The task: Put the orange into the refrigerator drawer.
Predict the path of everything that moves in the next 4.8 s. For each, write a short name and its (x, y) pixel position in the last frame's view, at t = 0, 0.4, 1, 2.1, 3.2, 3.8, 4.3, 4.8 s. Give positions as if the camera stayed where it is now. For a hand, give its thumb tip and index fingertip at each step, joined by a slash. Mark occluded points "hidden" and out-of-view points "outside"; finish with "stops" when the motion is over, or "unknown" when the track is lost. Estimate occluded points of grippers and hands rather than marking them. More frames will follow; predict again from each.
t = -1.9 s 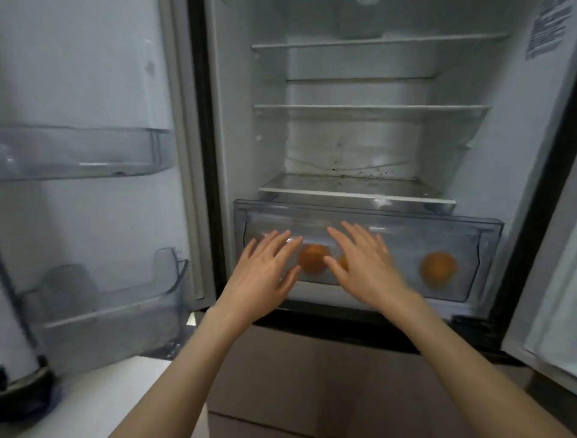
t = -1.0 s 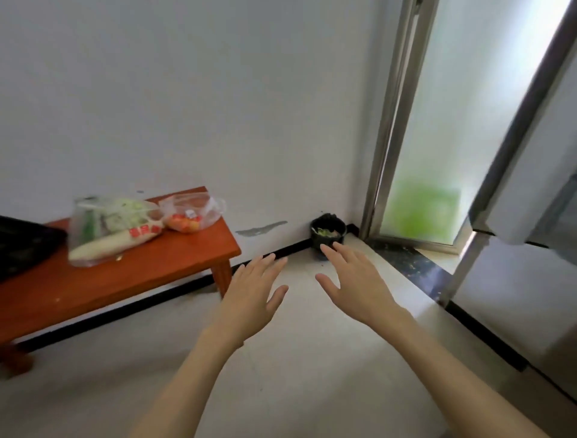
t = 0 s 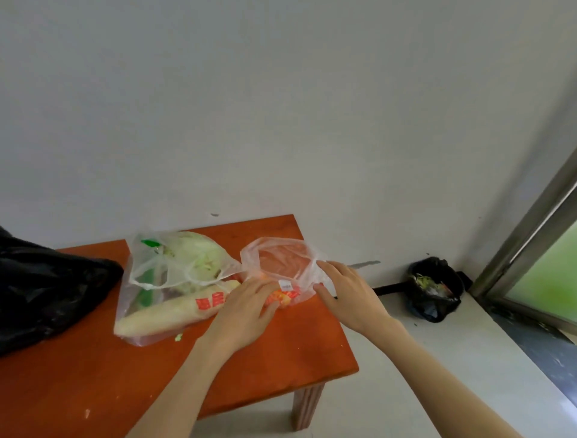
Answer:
deep-orange orange: (264, 291) (263, 284) (261, 275) (266, 247) (448, 416) hidden hidden hidden
yellowish orange: (282, 297) (282, 297) (277, 290) (281, 270) outside hidden hidden hidden
left hand: (278, 299)/(282, 281) (267, 252)/(276, 250) (263, 267)/(268, 266) (275, 252)/(269, 231) (468, 415)/(474, 379) unknown
right hand: (313, 281)/(316, 256) (285, 253)/(283, 250) (270, 281)/(275, 272) (274, 269)/(279, 248) outside unknown

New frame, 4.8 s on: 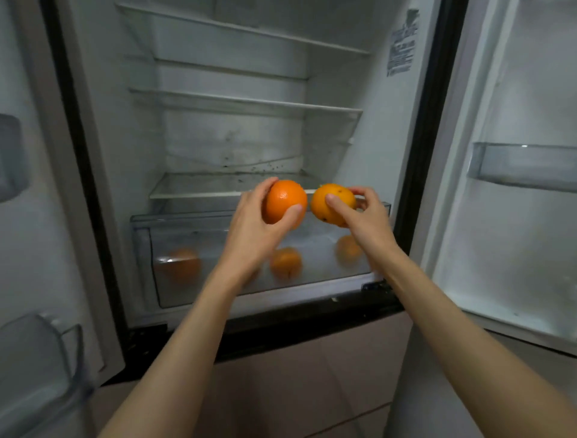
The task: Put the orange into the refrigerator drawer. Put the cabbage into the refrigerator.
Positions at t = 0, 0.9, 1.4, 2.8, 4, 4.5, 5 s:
deep-orange orange: (285, 203) (244, 228) (252, 218) (252, 218) (252, 218) hidden hidden
yellowish orange: (333, 204) (338, 248) (338, 248) (338, 248) (338, 248) hidden hidden
clear refrigerator drawer: (266, 256) (266, 256) (278, 250) (279, 226) (301, 240) hidden hidden
left hand: (297, 204)/(277, 174) (275, 206)/(268, 211) (271, 198)/(260, 212) (264, 227)/(255, 192) outside/(198, 385) unknown
right hand: (329, 194)/(343, 186) (308, 205)/(321, 216) (315, 196)/(317, 215) (297, 219)/(299, 190) (248, 380)/(239, 330) unknown

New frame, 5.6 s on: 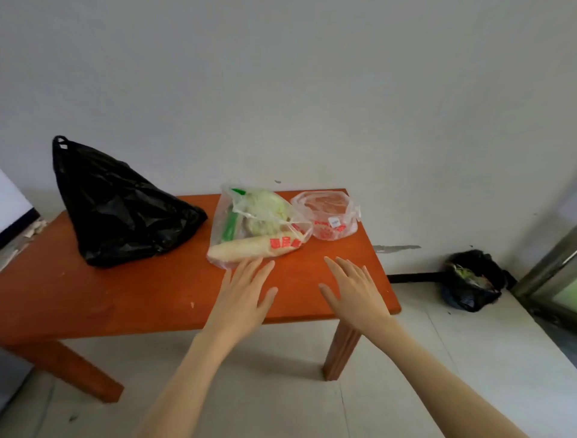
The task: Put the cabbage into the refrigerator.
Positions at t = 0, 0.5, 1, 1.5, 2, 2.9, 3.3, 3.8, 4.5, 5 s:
left hand: (276, 283)/(272, 255) (257, 205)/(253, 189) (263, 231)/(257, 208) (248, 231)/(246, 236) (247, 214)/(252, 210) (256, 188)/(261, 182) (250, 179)/(248, 180) (227, 201)/(229, 203) (217, 189)/(221, 191) (232, 179)/(231, 187)
right hand: (319, 279)/(326, 251) (280, 220)/(287, 205) (285, 223)/(285, 204) (275, 196)/(290, 199) (282, 195)/(284, 201) (290, 187)/(297, 190) (264, 192)/(266, 193) (239, 226)/(245, 237) (260, 203)/(265, 201) (269, 181)/(270, 186)

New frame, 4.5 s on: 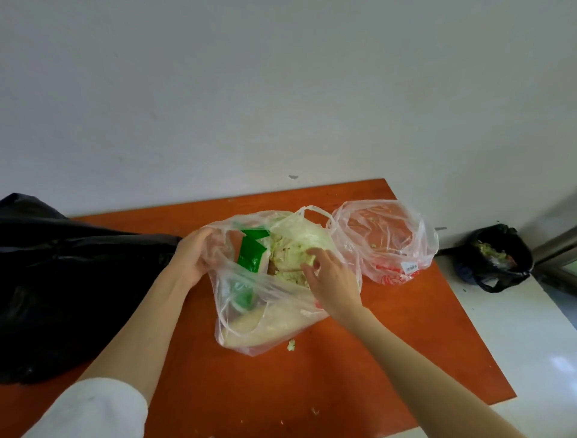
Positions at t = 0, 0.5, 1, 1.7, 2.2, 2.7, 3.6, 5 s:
green cabbage: (298, 250) (298, 250) (298, 250) (298, 250) (298, 250) (298, 247) (312, 248) hidden
large clear plastic bag: (279, 280) (284, 274) (285, 272) (287, 273) (288, 268) (283, 279) (283, 279) hidden
left hand: (217, 229)/(223, 228) (241, 206)/(242, 221) (266, 206)/(265, 213) (272, 209)/(271, 213) (297, 195)/(296, 199) (298, 250)/(278, 216) (324, 226)/(295, 201) unknown
right hand: (304, 260)/(306, 248) (302, 203)/(302, 210) (301, 202)/(298, 205) (304, 208)/(302, 215) (327, 206)/(321, 212) (305, 242)/(309, 270) (334, 220)/(328, 226) unknown

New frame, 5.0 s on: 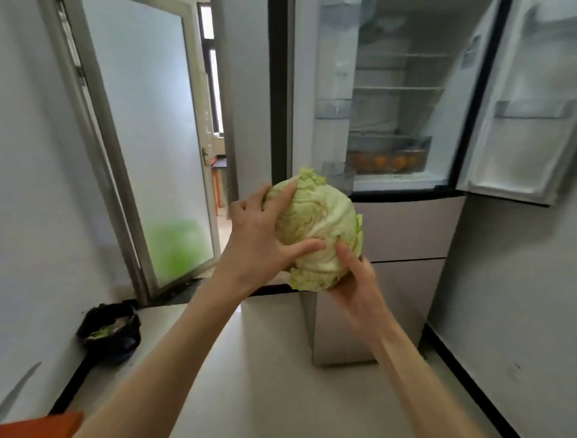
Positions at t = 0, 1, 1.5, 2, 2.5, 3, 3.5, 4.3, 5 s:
green cabbage: (314, 231) (423, 132) (427, 117) (409, 113) (404, 117) (406, 115) (405, 116) (426, 114) hidden
left hand: (326, 244)/(299, 177) (420, 136)/(402, 117) (424, 119)/(405, 108) (405, 110)/(389, 106) (402, 112)/(388, 112) (402, 110)/(392, 109) (398, 119)/(391, 108) (408, 149)/(403, 135) (363, 244)/(333, 240)
right hand: (333, 242)/(320, 228) (435, 140)/(439, 132) (438, 120)/(439, 114) (417, 108)/(416, 108) (410, 113)/(412, 113) (408, 120)/(418, 112) (409, 118)/(416, 114) (415, 148)/(418, 135) (362, 240)/(350, 226)

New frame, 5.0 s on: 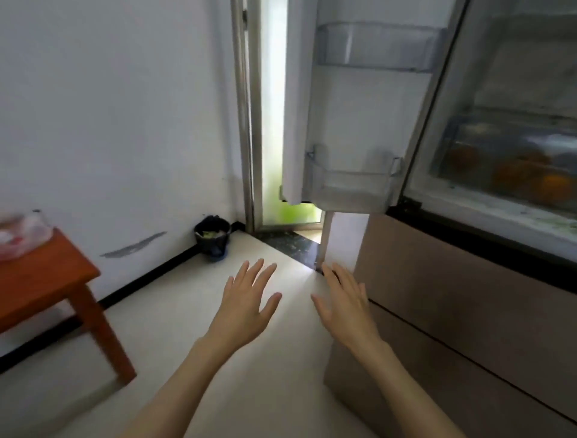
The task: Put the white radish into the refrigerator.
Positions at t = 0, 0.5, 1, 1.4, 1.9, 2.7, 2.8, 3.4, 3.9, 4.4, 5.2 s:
white radish: hidden outside outside outside outside outside outside outside outside outside (236, 264)
left hand: (280, 293)/(273, 261) outside outside outside outside outside outside outside outside outside (197, 243)/(243, 231)
right hand: (312, 288)/(321, 257) (38, 305)/(54, 269) outside outside outside outside outside outside outside outside (193, 312)/(247, 292)

